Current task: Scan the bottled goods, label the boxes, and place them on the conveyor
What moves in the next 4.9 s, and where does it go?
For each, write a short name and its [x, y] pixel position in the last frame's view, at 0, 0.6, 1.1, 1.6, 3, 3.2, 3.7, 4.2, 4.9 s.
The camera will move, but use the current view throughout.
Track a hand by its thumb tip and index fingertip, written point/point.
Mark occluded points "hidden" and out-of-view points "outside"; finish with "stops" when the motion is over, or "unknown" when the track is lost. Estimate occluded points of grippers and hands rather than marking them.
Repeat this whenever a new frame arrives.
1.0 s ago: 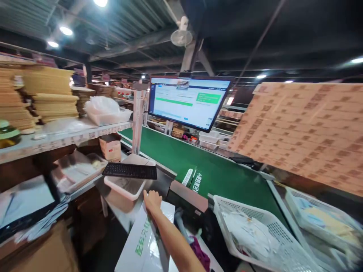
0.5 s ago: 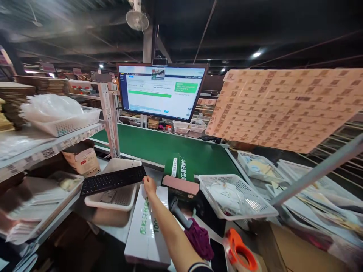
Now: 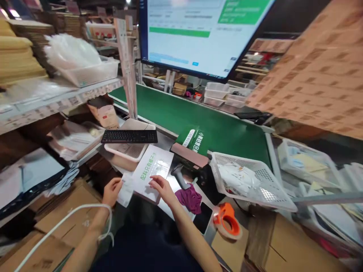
white carton with green lettering: [151, 173] [151, 176] stops
white paper label: [125, 190] [158, 173] [152, 158] [137, 154] hidden hidden hidden hidden hidden
gray barcode scanner: [179, 175] [178, 175] [181, 175] [177, 188] [175, 195] stops
purple cloth: [189, 199] [189, 199] [189, 199] [189, 199] [137, 183] [152, 152] [187, 197] [191, 209] [191, 209]
small utility knife: [195, 181] [195, 181] [195, 181] [195, 181] [195, 181] [195, 181] [195, 181] [179, 170] [157, 153]
left hand: [126, 184]/[125, 186] [155, 169]/[152, 169] [149, 158]/[146, 148] [134, 153]/[131, 144] [125, 180]/[138, 176] [131, 177]/[132, 176] [128, 179]/[132, 178] [131, 179]/[135, 178] [136, 179]/[137, 177]
right hand: [152, 183]/[151, 179] [180, 184]/[182, 177] [174, 181]/[173, 179] [167, 192]/[168, 191] [137, 184]/[132, 174] [154, 155]/[152, 149] [190, 202]/[184, 198] unknown

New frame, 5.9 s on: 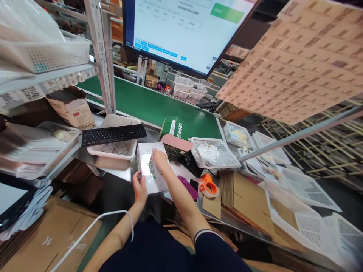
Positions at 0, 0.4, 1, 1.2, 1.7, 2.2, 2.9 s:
white carton with green lettering: [152, 168] [155, 167] [159, 169] [158, 169] [159, 167] [155, 166] [152, 168]
small utility knife: [153, 152] [161, 180] [160, 195] [158, 194] [181, 191] [169, 142] [158, 138]
left hand: [143, 175]/[140, 171] [150, 180]/[143, 169] [154, 192]/[158, 181] [153, 191]/[156, 185] [154, 191]/[156, 189] [148, 188]/[151, 181] [140, 188]/[136, 173]
right hand: [155, 154]/[155, 153] [161, 188]/[161, 180] [164, 205]/[157, 194] [163, 206]/[157, 193] [179, 203]/[174, 191] [167, 146]/[165, 146] [156, 140]/[155, 142]

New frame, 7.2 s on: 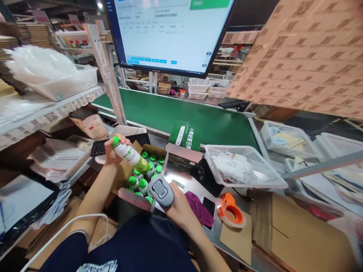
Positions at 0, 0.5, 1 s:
gray barcode scanner: [161, 191] [158, 189] [188, 191]
bottle with green cap: [130, 155] [103, 174] [139, 162]
left hand: [113, 138]/[120, 143] [79, 147]/[91, 155] [136, 158]/[139, 156]
right hand: [163, 201]/[163, 194] [152, 202]/[151, 188] [186, 200]/[186, 193]

